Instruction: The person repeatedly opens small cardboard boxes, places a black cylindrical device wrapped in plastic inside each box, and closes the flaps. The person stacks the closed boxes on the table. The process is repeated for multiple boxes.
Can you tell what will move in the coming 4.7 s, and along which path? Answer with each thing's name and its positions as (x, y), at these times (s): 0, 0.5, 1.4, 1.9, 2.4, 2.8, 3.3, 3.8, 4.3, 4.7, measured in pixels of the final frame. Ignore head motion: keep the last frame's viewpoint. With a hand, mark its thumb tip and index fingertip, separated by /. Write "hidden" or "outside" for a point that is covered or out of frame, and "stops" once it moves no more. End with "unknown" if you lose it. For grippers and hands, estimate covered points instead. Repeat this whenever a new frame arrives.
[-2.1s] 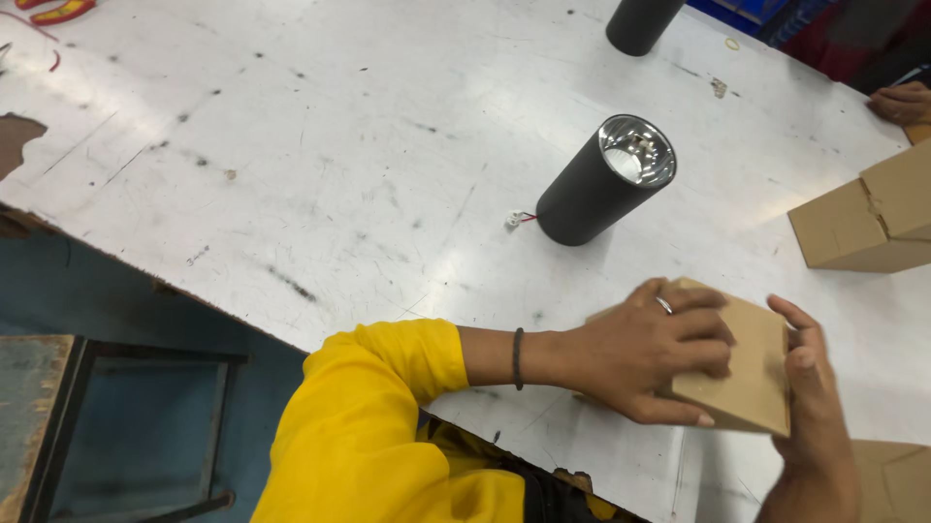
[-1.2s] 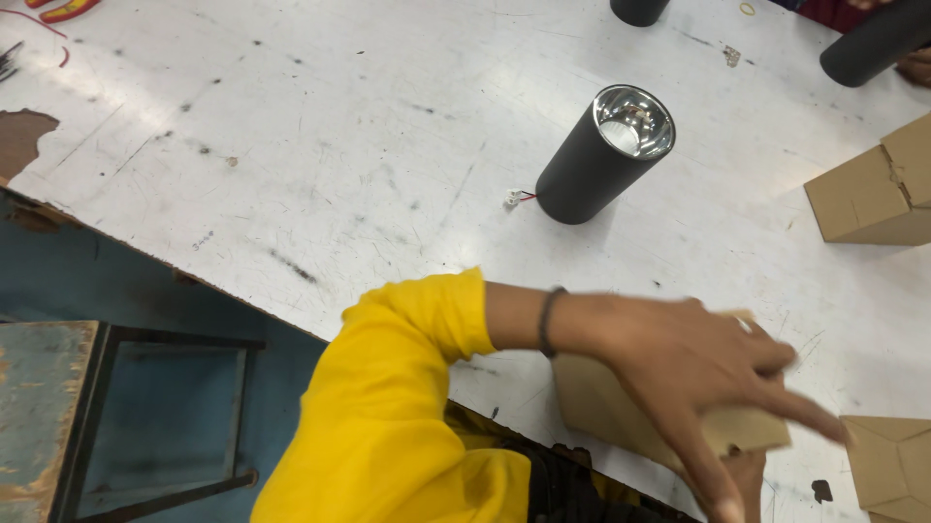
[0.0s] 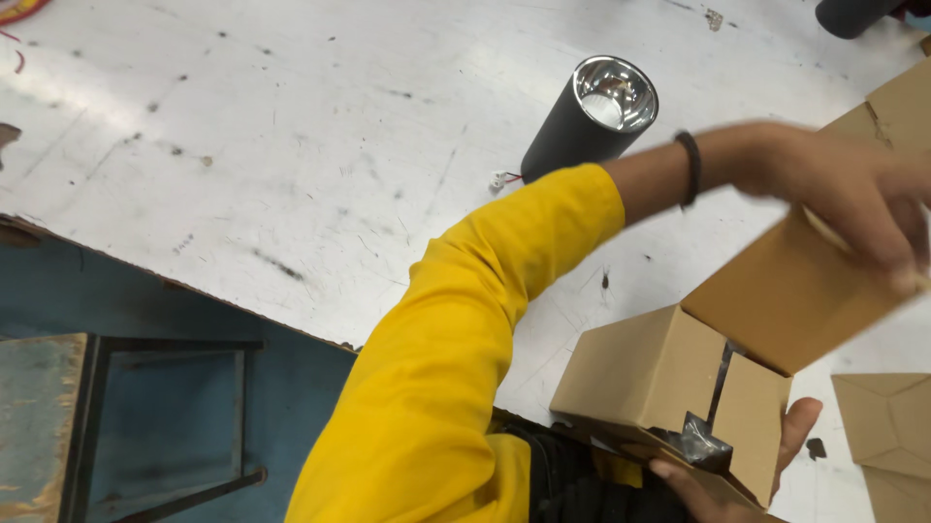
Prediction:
small brown cardboard box: (676, 400) (694, 400) (720, 373) (722, 366) (728, 369) (760, 375) (737, 368) (756, 356) (717, 356) (728, 362)
clear plastic bag: (698, 440) (698, 440) (698, 440) (698, 440) (698, 440) (698, 440) (698, 440) (747, 351) (762, 347) (804, 355)
left hand: (875, 267)/outside (786, 410)/(781, 393) (727, 309)/(736, 286) (656, 417)/(717, 350) (678, 416)/(702, 361) (681, 417)/(707, 360) (689, 416)/(722, 354) (699, 419)/(758, 353) (749, 393)/(749, 348) (732, 391)/(818, 372)
right hand: (653, 450)/(777, 393) (669, 439)/(813, 408) (679, 438)/(822, 405) (670, 425)/(793, 371) (740, 370)/(795, 339) (890, 385)/(881, 327) (806, 383)/(805, 349) (755, 368)/(774, 358) (753, 390)/(747, 363) (773, 425)/(767, 405)

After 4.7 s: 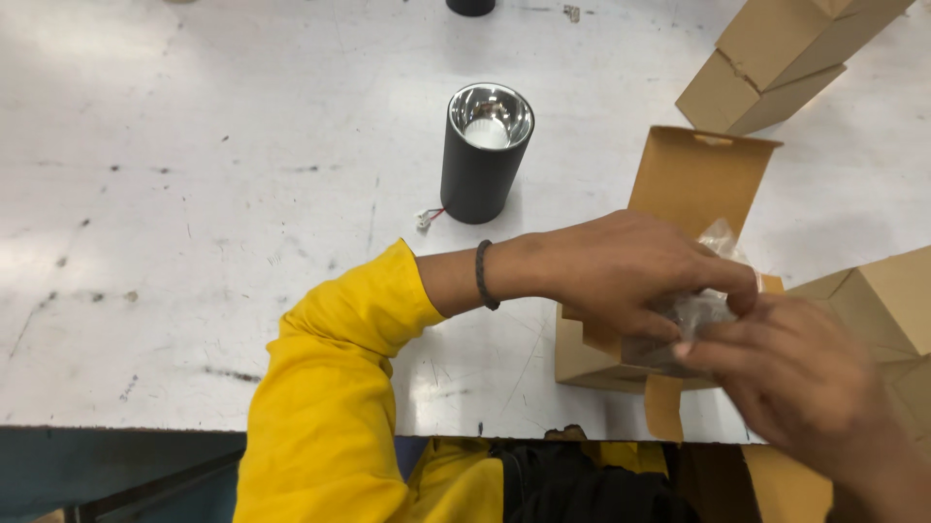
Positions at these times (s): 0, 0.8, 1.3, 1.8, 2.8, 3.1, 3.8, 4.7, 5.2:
small brown cardboard box: (640, 327) (661, 325) (661, 325) (661, 325) (661, 325) (661, 325) (661, 325) (663, 288) (646, 287)
black cylindrical lamp with wires: (486, 153) (486, 153) (497, 163) outside outside (874, 340) (815, 344) (695, 277) (695, 277)
clear plastic bag: (703, 298) (764, 301) (765, 290) (765, 290) (707, 325) (689, 334) (675, 325) (709, 282) (699, 278)
left hand: (670, 346)/(731, 303) (666, 273)/(708, 187) (520, 185)/(535, 101) (767, 109)/(899, 51) (684, 259)/(678, 242) (666, 270)/(714, 231) (656, 280)/(709, 193) (631, 256)/(664, 186) (647, 291)/(636, 244)
right hand: (718, 362)/(703, 348) (798, 343)/(882, 279) (873, 438)/(890, 421) (760, 131)/(771, 101) outside (846, 441)/outside (804, 432)/(873, 332) (703, 361)/(745, 207) (706, 312)/(707, 213)

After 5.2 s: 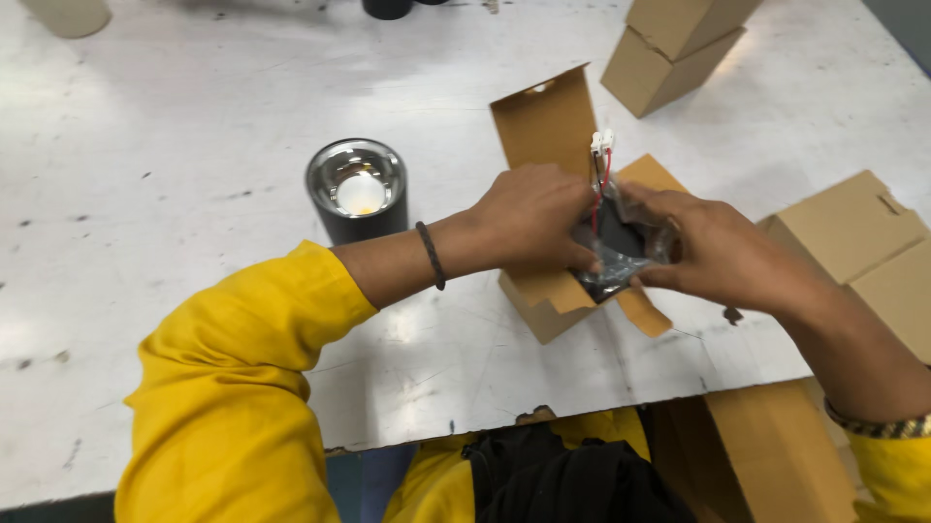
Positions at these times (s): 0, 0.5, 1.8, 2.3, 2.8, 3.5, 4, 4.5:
small brown cardboard box: (570, 269) (584, 269) (566, 278) (562, 287) (596, 285) (568, 282) stops
clear plastic bag: (623, 250) (615, 253) (601, 255) (584, 280) (616, 268) (584, 248) (582, 263) (577, 266)
left hand: (582, 270)/(565, 225) (598, 247)/(628, 188) (609, 239)/(605, 224) (587, 278)/(581, 251) (596, 271)/(600, 258) (552, 215)/(562, 179) (508, 240)/(522, 234) (522, 237)/(526, 232)
right hand: (641, 280)/(628, 183) (635, 248)/(620, 239) (612, 266)/(616, 253) (596, 277)/(605, 268) (620, 270)/(609, 229) (618, 284)/(573, 254) (611, 267)/(606, 271) (600, 265)/(599, 272)

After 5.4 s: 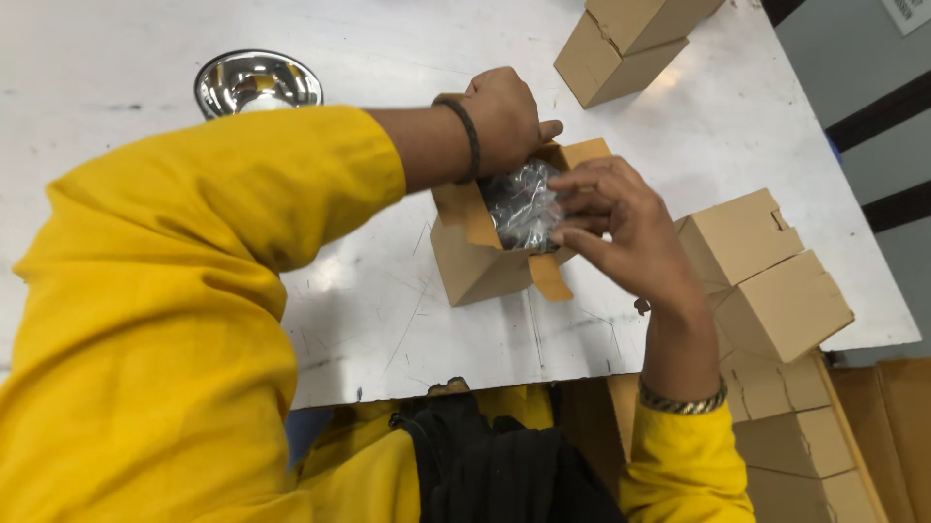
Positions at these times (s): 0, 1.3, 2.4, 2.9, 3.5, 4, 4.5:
small brown cardboard box: (502, 232) (534, 210) (558, 217) stops
clear plastic bag: (524, 206) (562, 220) (565, 227) hidden hidden hidden hidden
left hand: (502, 159)/(546, 127) (531, 272)/(532, 242) (538, 246)/(539, 138) (532, 226)/(539, 188) (525, 219)/(541, 214) (525, 223)/(553, 217) (536, 227)/(553, 216)
right hand: (553, 237)/(548, 188) (551, 175)/(553, 173) (624, 268)/(656, 202) (554, 243)/(604, 225) (539, 298)/(558, 295) (545, 273)/(563, 267) (559, 266)/(630, 198)

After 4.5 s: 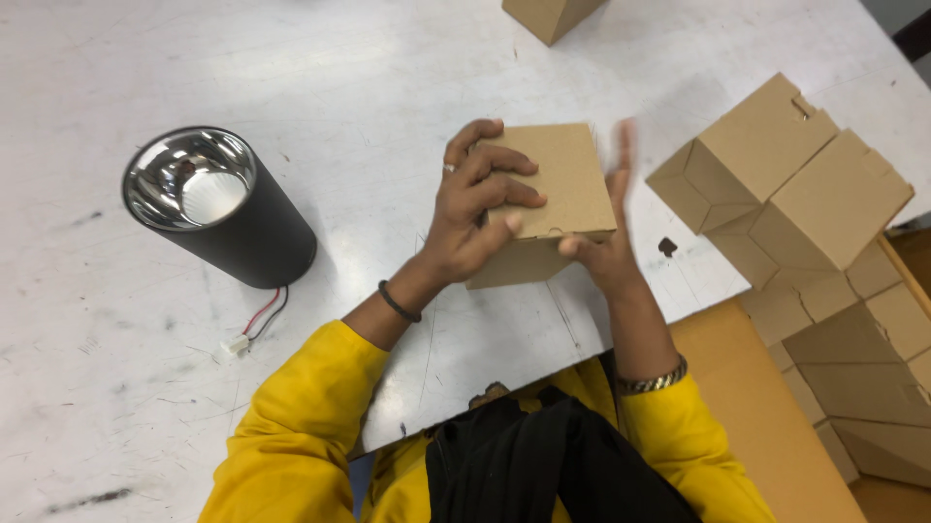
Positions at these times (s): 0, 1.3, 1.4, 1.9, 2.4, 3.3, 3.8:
small brown cardboard box: (538, 203) (544, 215) (545, 216) (549, 217) (551, 223) (587, 266) (649, 286)
left hand: (521, 223)/(536, 204) (554, 249)/(535, 223) (555, 250)/(536, 224) (556, 255)/(539, 223) (551, 264)/(538, 235) (583, 332)/(592, 305) (668, 284)/(685, 259)
right hand: (559, 252)/(617, 150) (566, 269)/(563, 174) (565, 270)/(563, 174) (566, 270)/(571, 176) (543, 296)/(552, 199) (563, 339)/(577, 262) (631, 350)/(627, 292)

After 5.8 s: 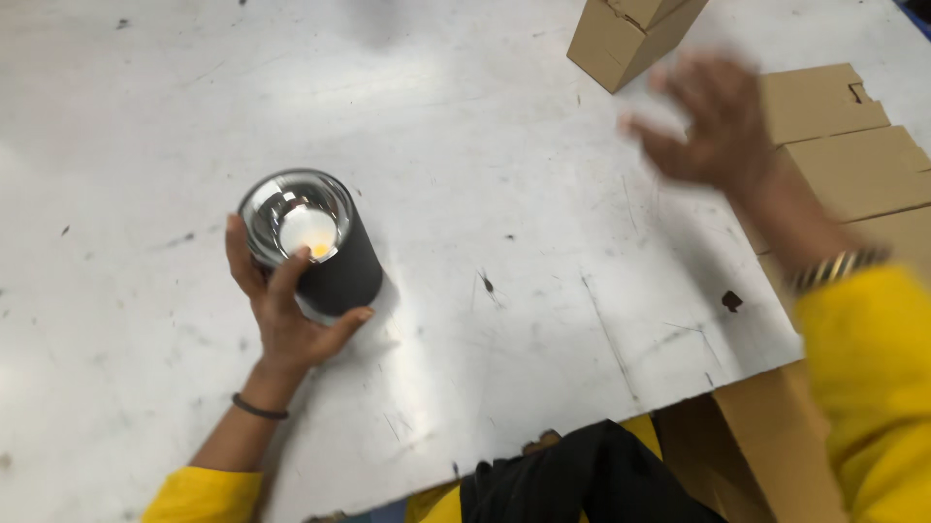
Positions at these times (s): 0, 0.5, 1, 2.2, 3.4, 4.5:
black cylindrical lamp with wires: (311, 241) (327, 213) (321, 198) (296, 335) stops
small brown cardboard box: hidden hidden hidden (572, 353) (589, 364) (625, 386)
left hand: (365, 305)/(301, 250) (377, 279)/(323, 246) (393, 271)/(314, 233) (596, 416)/(557, 348) (679, 326)/(695, 278) (698, 361)/(704, 274)

